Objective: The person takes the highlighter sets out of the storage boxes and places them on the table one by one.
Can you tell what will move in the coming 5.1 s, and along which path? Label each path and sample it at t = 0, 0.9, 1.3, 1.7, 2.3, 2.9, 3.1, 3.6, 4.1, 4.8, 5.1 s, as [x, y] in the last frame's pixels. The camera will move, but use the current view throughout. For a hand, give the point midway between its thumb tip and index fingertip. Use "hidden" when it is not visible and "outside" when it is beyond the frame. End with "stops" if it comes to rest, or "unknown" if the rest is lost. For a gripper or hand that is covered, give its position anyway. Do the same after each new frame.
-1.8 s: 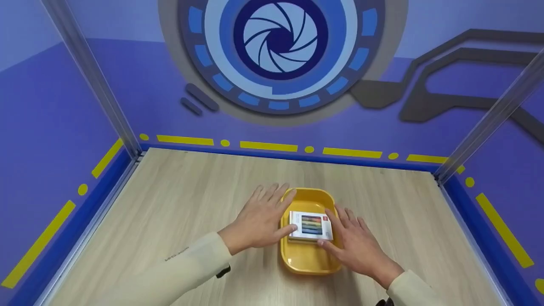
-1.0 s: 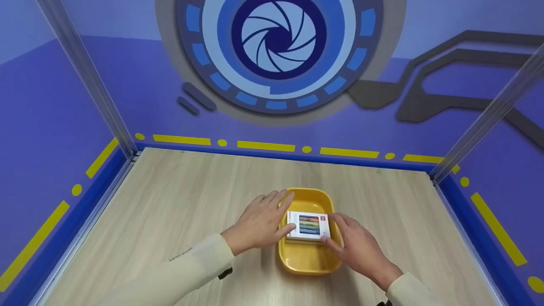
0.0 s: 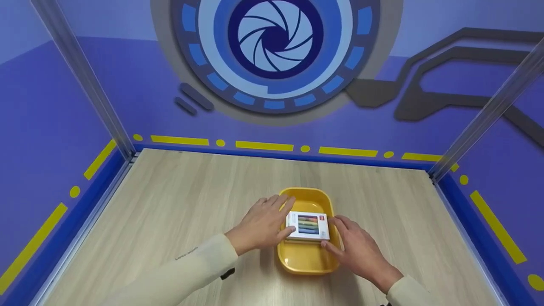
right hand: [326, 234] [326, 238] [325, 240] [324, 241] [324, 244] [322, 247] [322, 249] [322, 251] [324, 251] [328, 253] [329, 253]

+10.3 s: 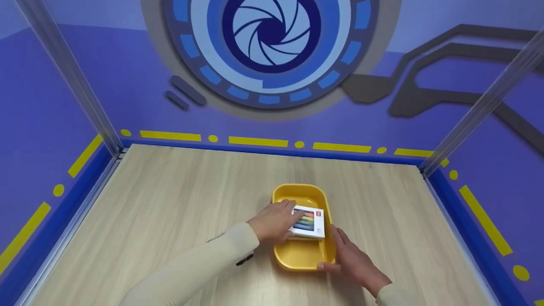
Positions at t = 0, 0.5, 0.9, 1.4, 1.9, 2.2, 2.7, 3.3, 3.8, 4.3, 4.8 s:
white box of highlighters: [303, 220] [302, 220] [297, 218] [293, 215] [291, 215] [289, 214] [286, 212] [282, 211] [278, 208] [275, 206] [271, 204]
left hand: [304, 228] [301, 226] [298, 225] [293, 222] [291, 221] [289, 220] [287, 219] [283, 217] [279, 214] [275, 212] [270, 211]

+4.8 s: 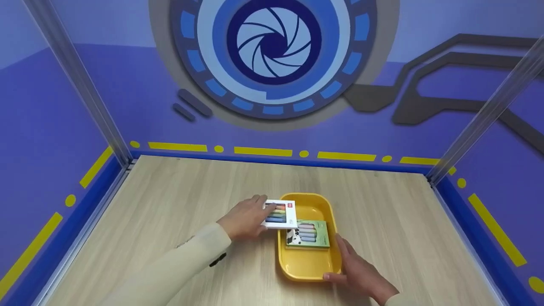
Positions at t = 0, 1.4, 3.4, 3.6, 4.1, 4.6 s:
white box of highlighters: [275, 213] [263, 208] [251, 211] stops
left hand: [275, 220] [263, 215] [252, 217] stops

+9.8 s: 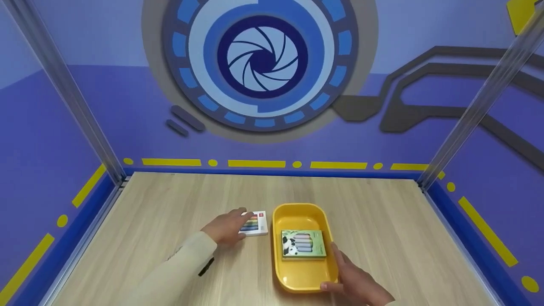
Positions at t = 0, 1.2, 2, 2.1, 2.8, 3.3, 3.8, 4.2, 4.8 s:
left hand: [253, 228] [263, 229] [270, 229] [270, 229] [278, 228] [281, 231] [285, 235] [287, 236] [291, 240]

